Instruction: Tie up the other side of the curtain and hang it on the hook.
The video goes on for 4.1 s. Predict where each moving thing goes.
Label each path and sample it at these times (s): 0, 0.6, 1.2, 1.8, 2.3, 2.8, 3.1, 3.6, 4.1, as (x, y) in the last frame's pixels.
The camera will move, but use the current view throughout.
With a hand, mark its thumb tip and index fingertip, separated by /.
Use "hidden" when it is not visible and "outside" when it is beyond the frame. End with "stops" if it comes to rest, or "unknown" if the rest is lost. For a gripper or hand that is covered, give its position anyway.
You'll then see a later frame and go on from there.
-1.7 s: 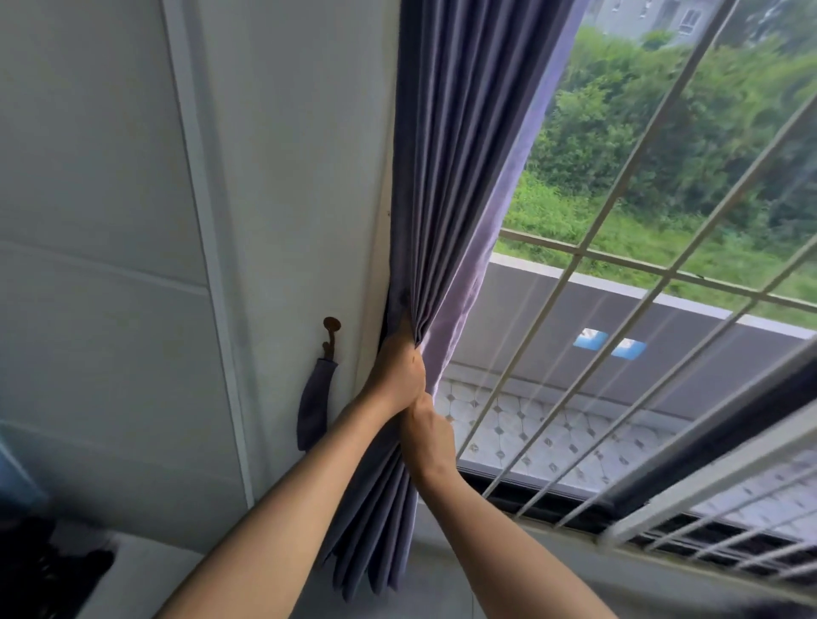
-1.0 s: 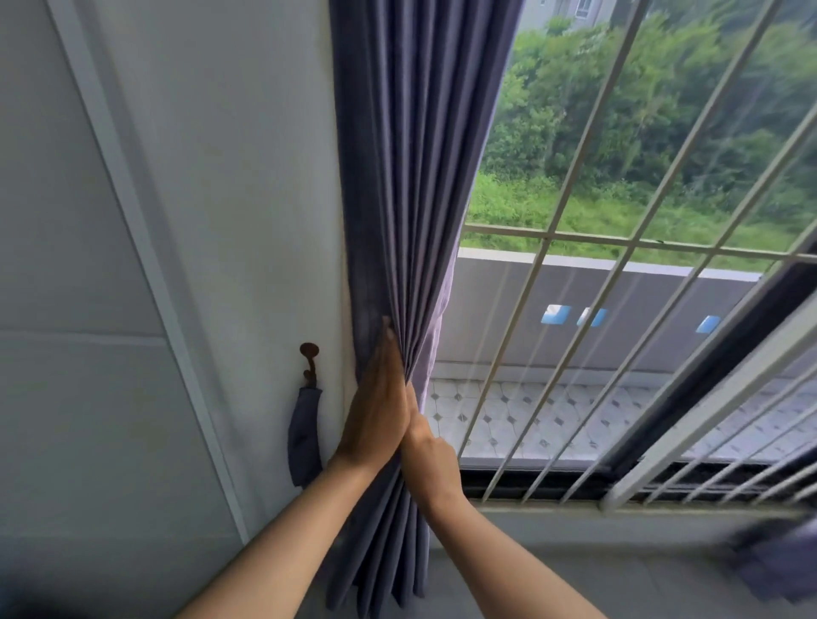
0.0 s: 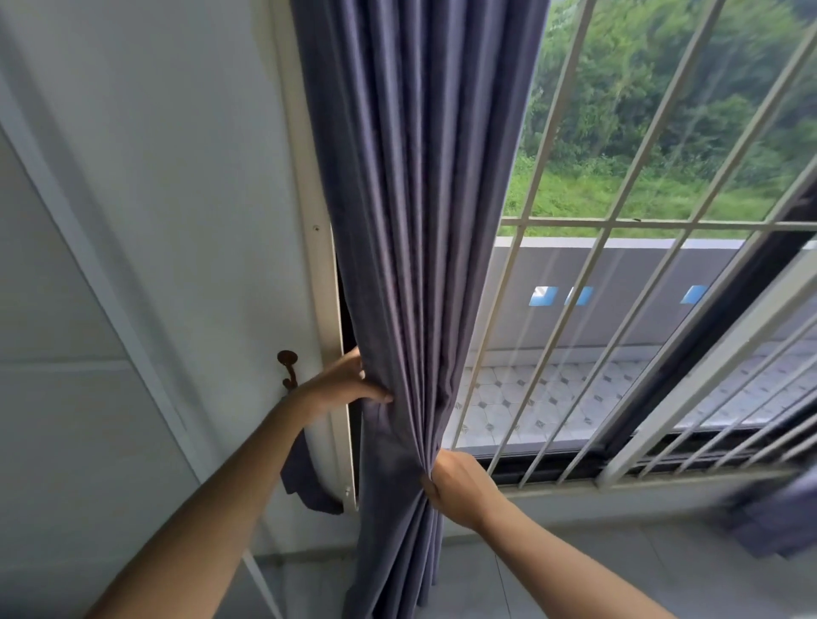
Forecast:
left hand: (388, 402)/(396, 372) (390, 402)/(373, 399) (393, 401)/(387, 416) (404, 425)/(404, 419) (407, 404)/(405, 404) (393, 406)/(388, 410) (387, 416)/(380, 416) (403, 422)/(396, 419) (406, 437)/(393, 434)
right hand: (434, 490)/(422, 463) (452, 500)/(442, 448) (432, 510)/(426, 477) (433, 495)/(426, 449) (433, 459)/(436, 409) (407, 438)/(406, 398) (389, 451)/(391, 432) (404, 461)/(413, 459) (408, 496)/(412, 484)

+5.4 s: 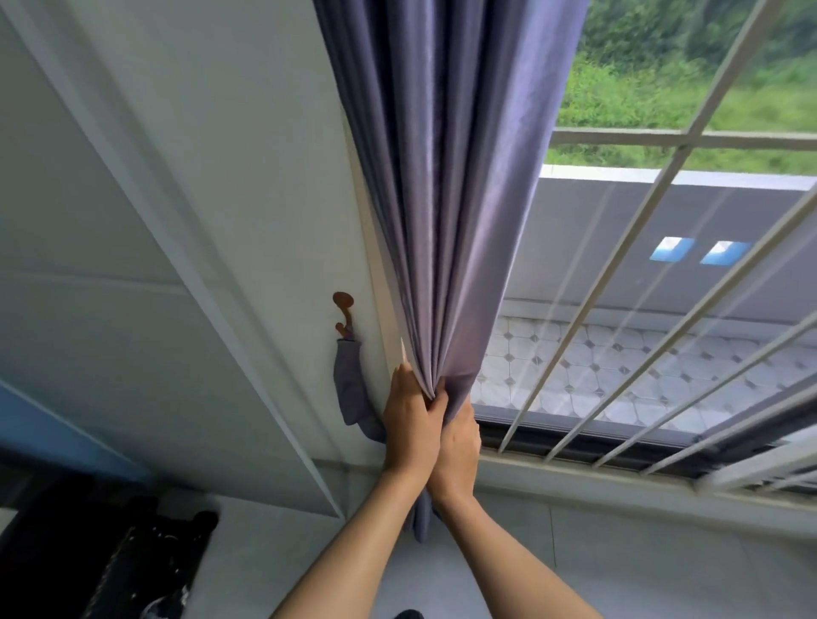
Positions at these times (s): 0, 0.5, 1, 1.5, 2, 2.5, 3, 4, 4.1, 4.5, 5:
purple pleated curtain: (449, 243) (431, 264) (444, 255) (451, 251) (486, 266) (470, 254) (427, 252) (411, 250) stops
purple fabric tieback strap: (352, 393) (352, 393) (352, 393) (352, 393) (357, 398) (369, 451) (400, 456) (419, 453) (420, 454) (420, 450) (422, 441)
left hand: (441, 378)/(418, 378) (431, 386)/(416, 380) (440, 385)/(417, 379) (386, 387)/(385, 359) (359, 388)/(350, 384) (367, 443)/(370, 437) (402, 463)/(412, 445) (422, 438)/(419, 430) (421, 438)/(420, 429) (427, 438)/(418, 433) (426, 443)/(394, 412)
right hand: (426, 408)/(441, 389) (435, 433)/(435, 416) (433, 420)/(434, 406) (429, 413)/(420, 403) (446, 424)/(440, 406) (432, 428)/(431, 405) (426, 442)/(425, 435) (440, 479)/(432, 453) (434, 485)/(430, 456) (433, 470)/(425, 457) (454, 456)/(444, 452)

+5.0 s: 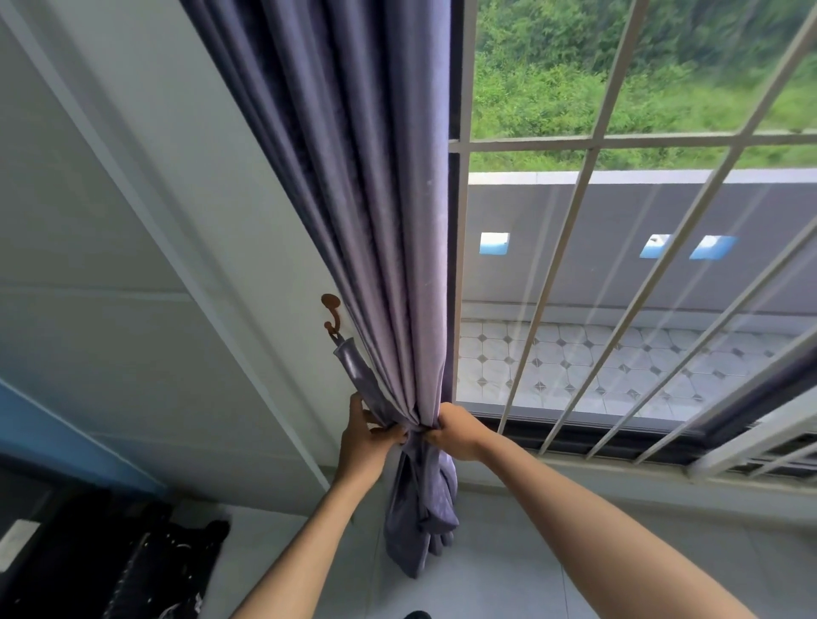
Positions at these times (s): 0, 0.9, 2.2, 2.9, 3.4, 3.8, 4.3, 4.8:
purple pleated curtain: (389, 255) (398, 257) (371, 264) (365, 272) (363, 269) (374, 264) (373, 270) (370, 280)
purple fabric tieback strap: (408, 428) (415, 430) (431, 436) (433, 437) (440, 441) (442, 420) (440, 461) (385, 444)
left hand: (409, 426)/(380, 399) (426, 446)/(409, 410) (429, 441)/(417, 437) (447, 442)/(429, 417) (427, 444)/(416, 432) (422, 446)/(413, 431) (412, 462)/(421, 449) (409, 467)/(409, 459)
right hand: (436, 438)/(428, 436) (441, 433)/(427, 428) (448, 433)/(441, 402) (454, 430)/(438, 410) (455, 442)/(443, 417) (471, 386)/(476, 389) (424, 437)/(436, 475) (424, 488)/(431, 479)

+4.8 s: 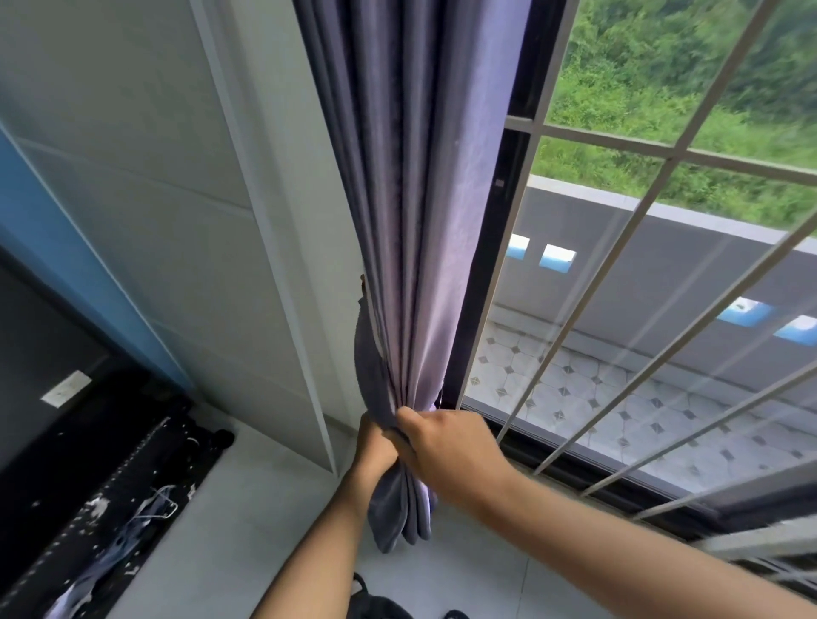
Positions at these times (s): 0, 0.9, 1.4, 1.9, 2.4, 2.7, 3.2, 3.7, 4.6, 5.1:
purple pleated curtain: (415, 249) (421, 246) (422, 243) (432, 224) (426, 212) (439, 193) (457, 198) (435, 207) (443, 214) (454, 220)
purple fabric tieback strap: (378, 396) (412, 387) (414, 383) (391, 379) (401, 372) (415, 375) (430, 373) (404, 373) (385, 380) (382, 379)
left hand: (397, 432)/(400, 425) (405, 428)/(411, 442) (409, 409)/(411, 427) (419, 426)/(409, 421) (403, 338)/(407, 339) (394, 363)/(401, 370) (427, 349)/(399, 340) (379, 329)/(370, 331) (350, 339)/(348, 344) (350, 358)/(337, 365)
right hand: (401, 447)/(410, 441) (445, 362)/(457, 348) (410, 397)/(413, 342) (404, 387)/(409, 357) (417, 386)/(409, 354) (426, 376)/(412, 348) (411, 404)/(434, 364) (423, 399)/(420, 383) (406, 401)/(410, 376) (410, 399)/(413, 382)

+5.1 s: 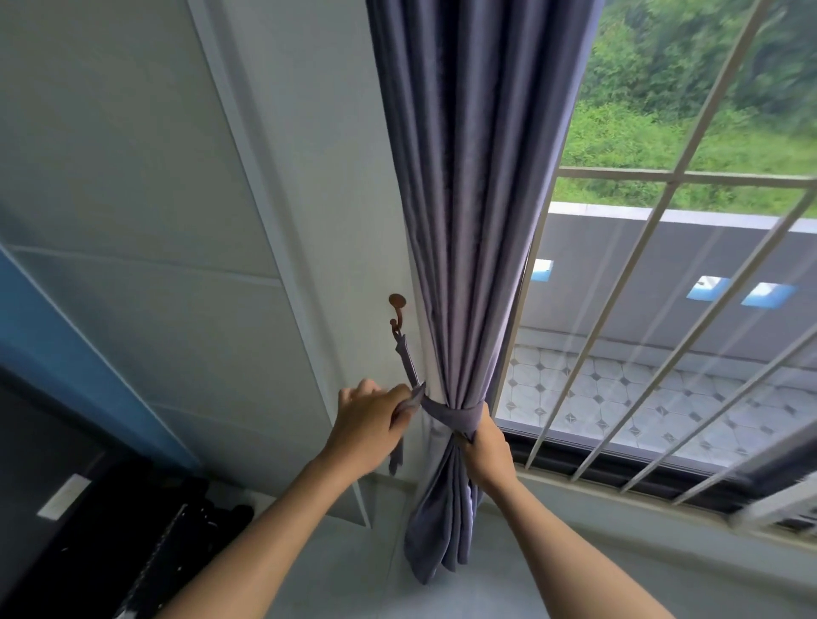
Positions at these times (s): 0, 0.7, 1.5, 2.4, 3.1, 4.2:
purple pleated curtain: (468, 255) (473, 264) (485, 269) (467, 258) (465, 255) (458, 250)
purple fabric tieback strap: (447, 416) (453, 417) (451, 414) (461, 409) (479, 404) (468, 400)
left hand: (411, 402)/(402, 411) (419, 446)/(425, 436) (477, 490)/(486, 473) (473, 424)/(442, 403) (467, 409)/(467, 402) (462, 421)/(456, 425)
right hand: (462, 430)/(460, 413) (467, 434)/(466, 412) (461, 429)/(476, 429) (492, 427)/(485, 419) (521, 411)/(506, 406) (512, 369)/(508, 366)

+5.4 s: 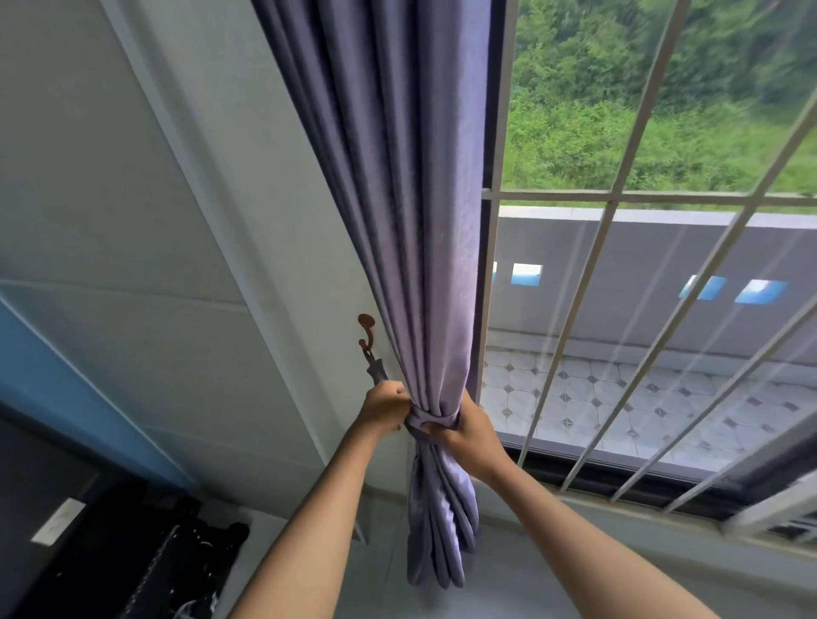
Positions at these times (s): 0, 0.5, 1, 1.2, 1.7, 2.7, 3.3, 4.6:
purple pleated curtain: (421, 262) (418, 262) (428, 265) (427, 260) (433, 262) (435, 262) (437, 261) (411, 242)
purple fabric tieback strap: (426, 420) (429, 427) (419, 422) (412, 421) (407, 415) (411, 407) (412, 409) (405, 422)
left hand: (408, 396)/(407, 403) (420, 397)/(424, 392) (389, 359)/(390, 372) (373, 348)/(382, 362) (363, 335)/(377, 353) (358, 345)/(361, 336) (365, 356)/(361, 344) (378, 371)/(376, 355)
right hand: (423, 428)/(429, 396) (419, 429)/(441, 386) (435, 425)/(441, 383) (433, 424)/(434, 382) (436, 429)/(428, 382) (437, 416)/(433, 376) (436, 424)/(434, 378) (432, 401)/(438, 396)

